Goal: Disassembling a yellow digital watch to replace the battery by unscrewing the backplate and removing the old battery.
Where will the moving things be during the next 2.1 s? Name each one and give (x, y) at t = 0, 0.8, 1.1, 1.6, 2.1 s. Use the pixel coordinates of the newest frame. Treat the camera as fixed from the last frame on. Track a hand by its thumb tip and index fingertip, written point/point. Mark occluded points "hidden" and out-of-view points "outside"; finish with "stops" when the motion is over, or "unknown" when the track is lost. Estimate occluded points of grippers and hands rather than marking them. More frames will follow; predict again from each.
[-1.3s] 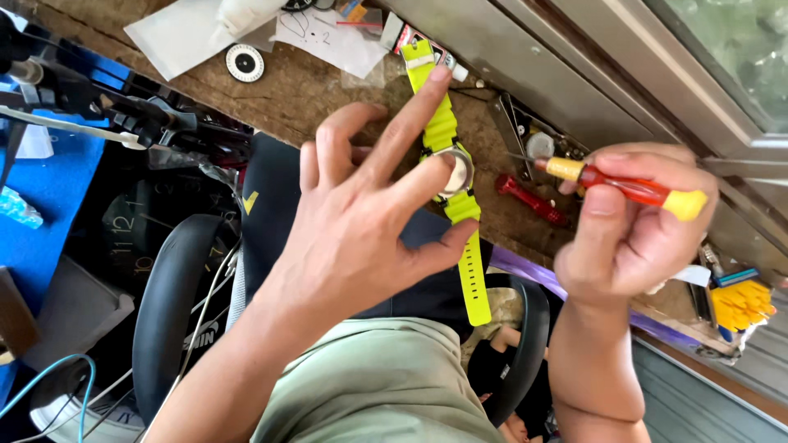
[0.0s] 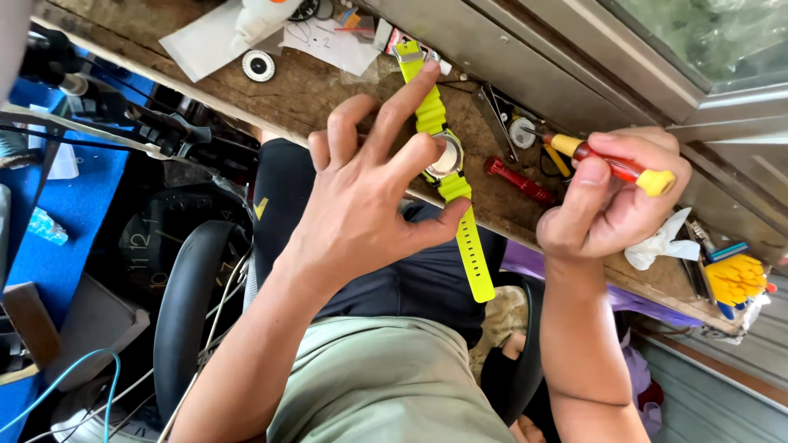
red and yellow screwdriver: (603, 160) (593, 161) (604, 174) (608, 194) (549, 227)
left hand: (459, 199)/(425, 170) (458, 195)/(425, 167) (461, 198)/(425, 167) (489, 194)/(451, 157) (478, 179)/(466, 162)
right hand: (602, 160)/(605, 146) (591, 163)/(597, 148) (602, 176)/(610, 163) (585, 179)/(585, 168) (504, 255)/(530, 185)

